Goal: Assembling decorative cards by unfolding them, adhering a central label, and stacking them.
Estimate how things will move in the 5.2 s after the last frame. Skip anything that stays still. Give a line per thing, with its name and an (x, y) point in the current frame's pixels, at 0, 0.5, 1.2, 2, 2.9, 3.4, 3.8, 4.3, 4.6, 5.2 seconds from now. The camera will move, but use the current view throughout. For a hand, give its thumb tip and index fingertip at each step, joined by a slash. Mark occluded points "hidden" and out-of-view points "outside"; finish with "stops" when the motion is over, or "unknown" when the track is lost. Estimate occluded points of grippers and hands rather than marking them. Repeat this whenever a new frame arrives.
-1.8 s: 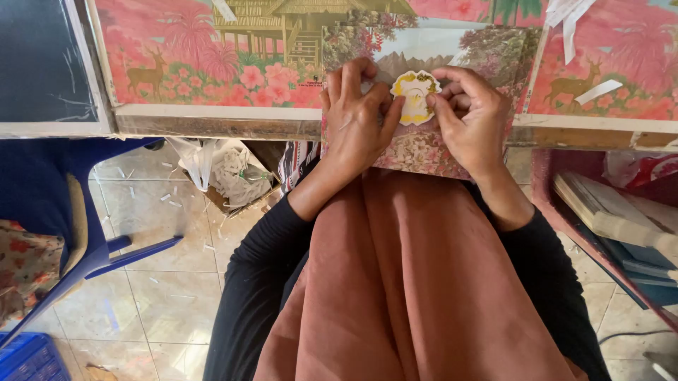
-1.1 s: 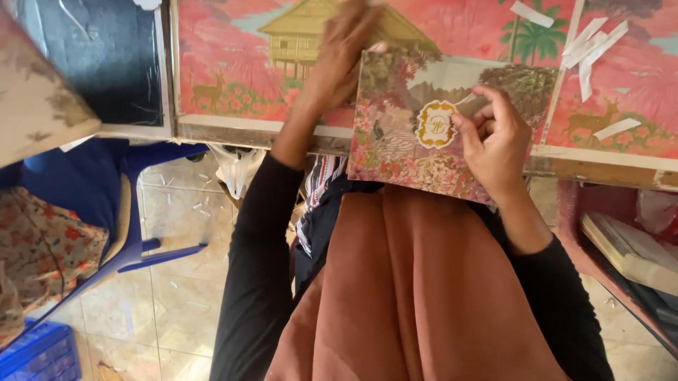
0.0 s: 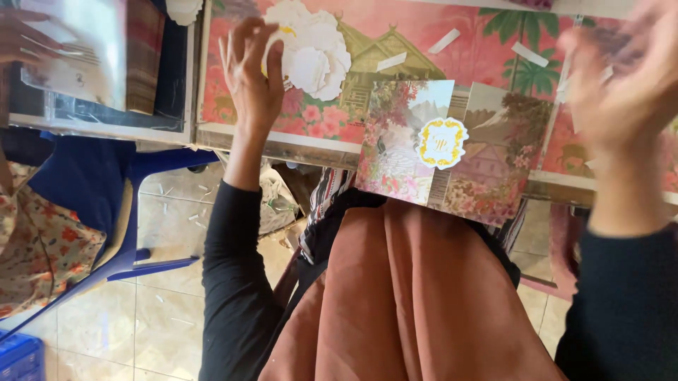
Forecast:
floral gatefold card: hidden hidden (446, 150) (452, 149) (452, 149) (454, 152) (454, 153) (455, 155) (454, 153) (449, 188)
floral gatefold card: hidden hidden (443, 80) (443, 80) (443, 80) (443, 80) (443, 80) (443, 80) (443, 80) (489, 90)
white and gold label: hidden hidden hidden (451, 140) (481, 138) (463, 151) (456, 155) (454, 156) (452, 157) (449, 172)
left hand: (280, 39)/(276, 23) (324, 95)/(297, 53) (309, 75)/(287, 52) (446, 153)/(446, 145) (460, 158)/(461, 132) (435, 154)/(430, 146) (444, 152)/(426, 159) (445, 155)/(424, 160) (442, 158)/(423, 148) (402, 133)/(402, 137)

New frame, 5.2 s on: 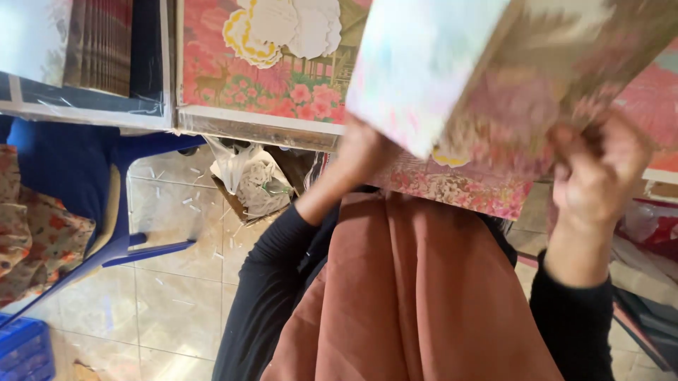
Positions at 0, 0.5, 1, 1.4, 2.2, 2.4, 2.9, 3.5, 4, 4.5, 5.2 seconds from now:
floral gatefold card: (498, 69) (455, 137) stops
white and gold label: hidden hidden hidden (286, 27) (449, 118) (465, 129) (476, 118) (480, 106) (490, 113) (459, 133) (452, 141)
white and gold label: hidden hidden hidden hidden (485, 112) (485, 112) (485, 112) (453, 153) (337, 89) (323, 96) (323, 96)
left hand: (400, 116)/(401, 120) (289, 36)/(246, 14) (294, 45)/(259, 15) (295, 44)/(265, 23) (454, 132)/(456, 118) (461, 136)/(461, 115) (468, 136)/(465, 137) (465, 147)/(465, 117) (345, 91)/(350, 67) (418, 128)/(426, 130) (435, 138)/(423, 139)
right hand: (558, 119)/(564, 137) (517, 172)/(549, 156) (538, 166)/(573, 149) (538, 167)/(565, 156) (467, 109)/(472, 102) (487, 109)/(490, 98) (499, 114)/(494, 111) (480, 121)/(492, 124) (508, 118)/(504, 129) (471, 133)/(486, 118) (465, 137)/(474, 126)

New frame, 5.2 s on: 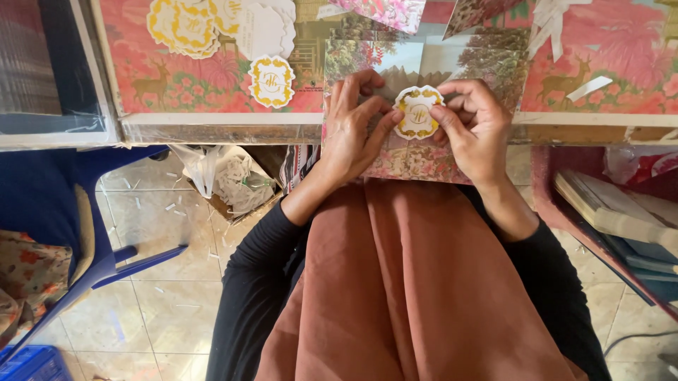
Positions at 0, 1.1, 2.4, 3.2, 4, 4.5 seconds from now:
floral gatefold card: (422, 110) (421, 110) (342, 116) hidden hidden hidden
floral gatefold card: (436, 13) (436, 13) (512, 73) (442, 147) stops
white and gold label: (271, 81) (271, 81) (269, 76) (431, 113) (481, 111) (481, 97)
left hand: (400, 112)/(387, 115) (404, 110)/(383, 115) (289, 98)/(238, 72) (430, 139)/(413, 143) (473, 137)/(467, 139) (463, 125)/(453, 138)
right hand: (432, 106)/(441, 92) (427, 107)/(436, 98) (588, 96)/(608, 97) (444, 136)/(464, 96) (515, 114)/(518, 91) (508, 99)/(510, 94)

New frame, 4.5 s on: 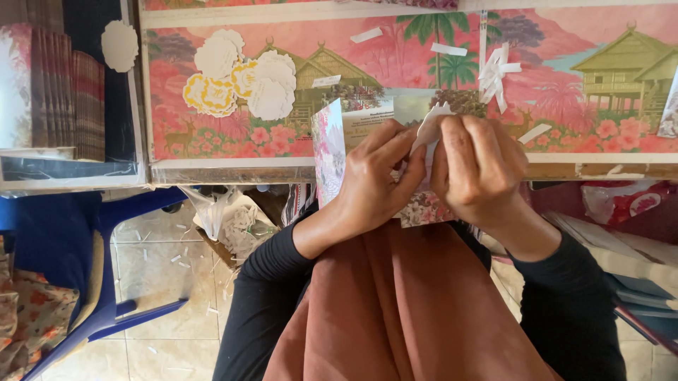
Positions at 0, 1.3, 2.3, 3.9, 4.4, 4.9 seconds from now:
floral gatefold card: (397, 159) (397, 159) (388, 149) (411, 142) hidden hidden
white and gold label: (430, 127) (431, 117) (382, 156) (401, 144) hidden hidden
left hand: (420, 147)/(414, 158) (419, 138)/(420, 129) (356, 153)/(352, 158) (384, 164)/(370, 129) (286, 113)/(249, 100) (353, 135)/(353, 124)
right hand: (442, 123)/(445, 121) (414, 147)/(425, 132) (392, 158)/(397, 143) unknown

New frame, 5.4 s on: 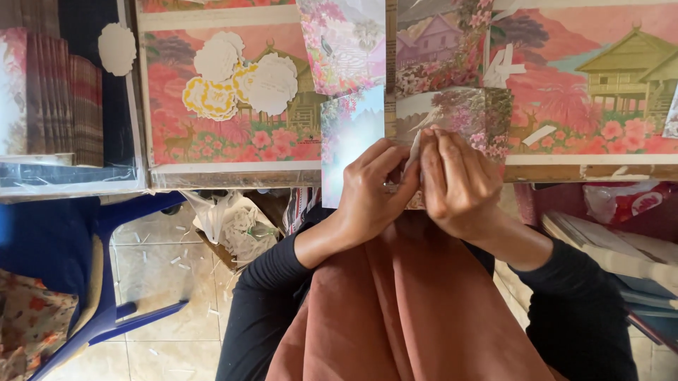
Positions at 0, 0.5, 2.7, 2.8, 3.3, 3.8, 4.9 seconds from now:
floral gatefold card: (394, 40) (394, 40) (431, 77) (445, 104) (417, 153) (416, 155) (415, 169)
white and gold label: (413, 153) (416, 138) (381, 162) hidden hidden hidden hidden
white and gold label: hidden hidden hidden hidden (223, 42) (211, 52) (426, 151)
left hand: (416, 162)/(416, 159) (407, 146)/(399, 148) (243, 57)/(225, 51) (228, 65)/(190, 19) (233, 57)/(201, 23) (202, 47)/(189, 49) (426, 162)/(422, 164)
right hand: (422, 139)/(425, 137) (480, 120)/(501, 101) (548, 78)/(554, 88) (518, 115)/(534, 111) (469, 170)/(496, 142) (466, 170)/(491, 144) (430, 157)/(446, 135)

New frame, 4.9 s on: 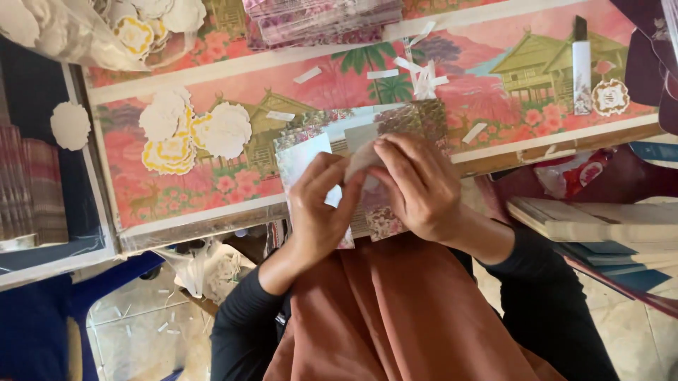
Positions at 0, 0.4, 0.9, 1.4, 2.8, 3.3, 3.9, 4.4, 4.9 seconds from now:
floral gatefold card: (358, 180) (358, 180) (358, 180) (361, 174) (360, 171) (362, 162) hidden hidden hidden
floral gatefold card: hidden hidden hidden hidden hidden hidden (352, 154) (355, 152) (333, 152)
white and gold label: (362, 161) (378, 159) (341, 143) (389, 154) (353, 177) (358, 162) hidden hidden hidden
white and gold label: hidden hidden hidden hidden hidden hidden hidden (262, 126) (373, 146)
left hand: (367, 171)/(363, 174) (382, 175)/(384, 179) (332, 155)/(328, 147) (362, 202)/(336, 173) (352, 196)/(336, 182) (378, 213)/(362, 166) (174, 119)/(135, 104) (257, 133)/(242, 132) (377, 168)/(375, 154)
right hand: (366, 166)/(375, 144) (383, 158)/(384, 151) (455, 92)/(474, 82) (397, 160)/(407, 155) (363, 171)/(369, 154) unknown

